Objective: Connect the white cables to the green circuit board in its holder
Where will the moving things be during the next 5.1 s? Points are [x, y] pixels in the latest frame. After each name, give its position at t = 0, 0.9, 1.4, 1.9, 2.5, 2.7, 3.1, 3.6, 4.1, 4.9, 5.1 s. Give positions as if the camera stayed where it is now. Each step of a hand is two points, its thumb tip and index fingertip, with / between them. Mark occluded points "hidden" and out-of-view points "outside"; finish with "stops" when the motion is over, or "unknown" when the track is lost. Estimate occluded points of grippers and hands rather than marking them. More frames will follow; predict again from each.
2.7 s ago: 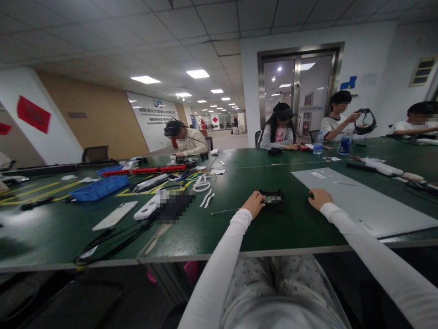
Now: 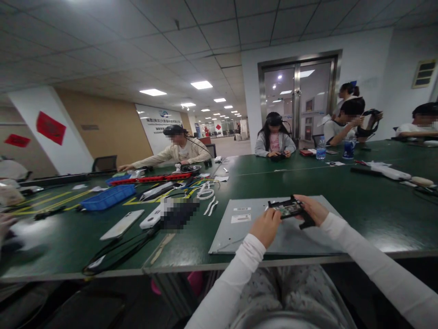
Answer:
green circuit board in black holder: [288, 209] [283, 216] [286, 214] [282, 214] [279, 209] stops
white ribbon cable: hidden [268, 202] [267, 198] [244, 193] [245, 193] [247, 192] [262, 200] [264, 204] [264, 204] [261, 205] [259, 206]
left hand: [280, 221]/[280, 217] [263, 207]/[263, 207] [263, 206]/[264, 206] [250, 197]/[248, 200] [249, 198]/[247, 201] [251, 198]/[249, 199] [262, 208]/[259, 206] [260, 211]/[260, 209] [259, 210]/[260, 209] [255, 208]/[256, 202] [252, 207]/[253, 201]
right hand: [297, 198]/[293, 196] [287, 207]/[285, 207] [289, 206]/[292, 209] [287, 221]/[284, 206] [282, 210]/[283, 200] [298, 202]/[295, 198] [279, 193]/[274, 188] [274, 202]/[268, 199] [274, 202]/[270, 199] [273, 206]/[271, 206] [270, 211]/[268, 211]

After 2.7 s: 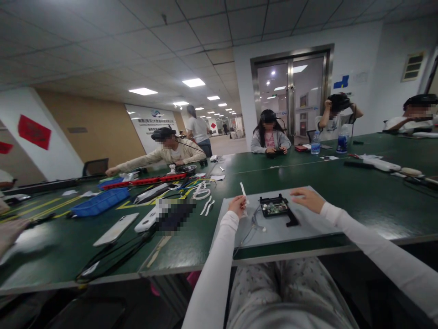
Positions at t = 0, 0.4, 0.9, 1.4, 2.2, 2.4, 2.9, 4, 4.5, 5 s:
white ribbon cable: [243, 190] [258, 197] [259, 201] [260, 202] [256, 203] [254, 204] [253, 206] [254, 212] stops
left hand: [247, 196]/[245, 197] [257, 205]/[255, 204] [255, 208]/[256, 207] [254, 207]/[256, 207] [251, 205]/[251, 199] [248, 205]/[248, 199] [247, 204]/[248, 200] [248, 208]/[250, 205] stops
right hand: [292, 197]/[290, 194] [273, 190]/[268, 185] [268, 198]/[263, 196] [269, 199]/[265, 196] [268, 203]/[266, 203] [265, 208]/[263, 208] [263, 211]/[259, 209] [262, 218]/[263, 218] stops

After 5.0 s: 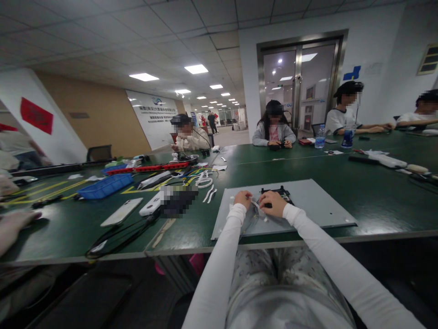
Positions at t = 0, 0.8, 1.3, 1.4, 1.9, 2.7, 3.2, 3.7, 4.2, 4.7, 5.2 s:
white ribbon cable: [207, 194] [207, 194] [207, 194] [207, 194] [207, 194] [207, 191] [206, 188] [211, 188] [230, 179] [293, 195] [292, 202]
left hand: [249, 199]/[252, 197] [249, 198]/[250, 196] [249, 199]/[250, 196] [246, 197]/[248, 194] [207, 198]/[205, 195] [205, 200]/[209, 195] [206, 195]/[208, 191] [207, 197]/[210, 194] [227, 186]/[226, 184] [280, 201]/[281, 199] [282, 209]/[285, 207]
right hand: [263, 209]/[261, 209] [265, 208]/[263, 211] [265, 208]/[263, 212] [266, 208]/[262, 211] [266, 207]/[262, 209] [265, 207]/[261, 209] [265, 207]/[261, 208] [266, 207]/[261, 206] [263, 197]/[261, 185] [296, 195]/[295, 188] [304, 199]/[303, 199]

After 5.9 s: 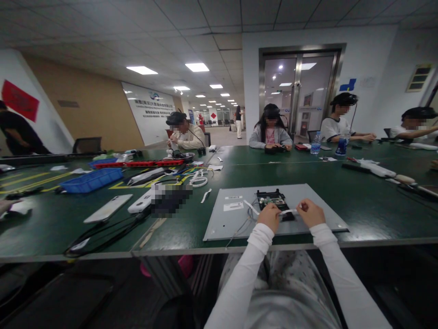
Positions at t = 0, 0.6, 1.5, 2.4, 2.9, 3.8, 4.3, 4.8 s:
white ribbon cable: [289, 211] [289, 211] [291, 211] [281, 217] stops
left hand: [276, 213]/[284, 214] [277, 216]/[283, 215] [277, 215]/[279, 219] [250, 209]/[251, 201] [237, 214]/[231, 207] [211, 221]/[206, 224] [208, 199]/[207, 195] [207, 195]/[207, 194]
right hand: [298, 208]/[300, 209] [297, 210]/[298, 209] [306, 211]/[299, 204] [316, 208]/[320, 201] [313, 212]/[318, 205] [312, 217]/[316, 211] [299, 202]/[300, 192] [273, 187]/[273, 184]

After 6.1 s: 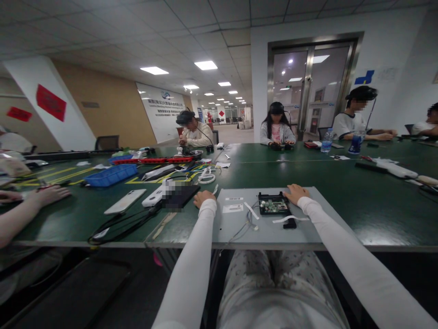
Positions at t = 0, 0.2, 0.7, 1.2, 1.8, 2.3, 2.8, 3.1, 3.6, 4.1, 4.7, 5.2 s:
white ribbon cable: [216, 190] [216, 190] [216, 190] [225, 182] [258, 186] [260, 189] [260, 194] stops
left hand: [213, 193]/[210, 195] [215, 192]/[211, 195] [211, 195]/[212, 194] [221, 187]/[222, 185] [252, 192]/[253, 190] [253, 195]/[253, 191] [252, 198]/[255, 196] [252, 199]/[256, 197] [253, 199]/[257, 199] [251, 200]/[254, 203] [249, 203]/[256, 202] [247, 202]/[251, 204]
right hand: [284, 192]/[288, 186] [285, 192]/[288, 187] [284, 192]/[287, 187] [284, 187]/[284, 183] [265, 185]/[266, 184] [269, 187]/[270, 187] [269, 193]/[268, 193] [267, 192]/[266, 191] [267, 193]/[267, 192] [272, 192]/[271, 188] [272, 193]/[266, 193] [284, 186]/[280, 185]

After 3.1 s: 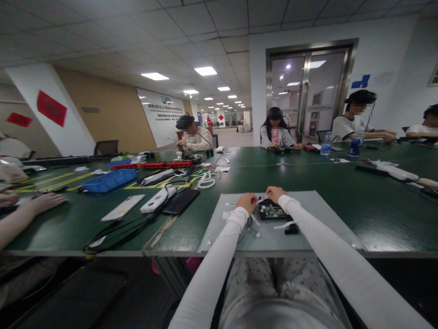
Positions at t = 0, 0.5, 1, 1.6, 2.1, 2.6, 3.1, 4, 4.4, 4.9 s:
right hand: [268, 196]/[267, 196] [268, 198]/[268, 196] [273, 196]/[272, 192] [273, 197]/[267, 197] [286, 190]/[281, 189] [287, 189]/[284, 189] [286, 191]/[284, 190] stops

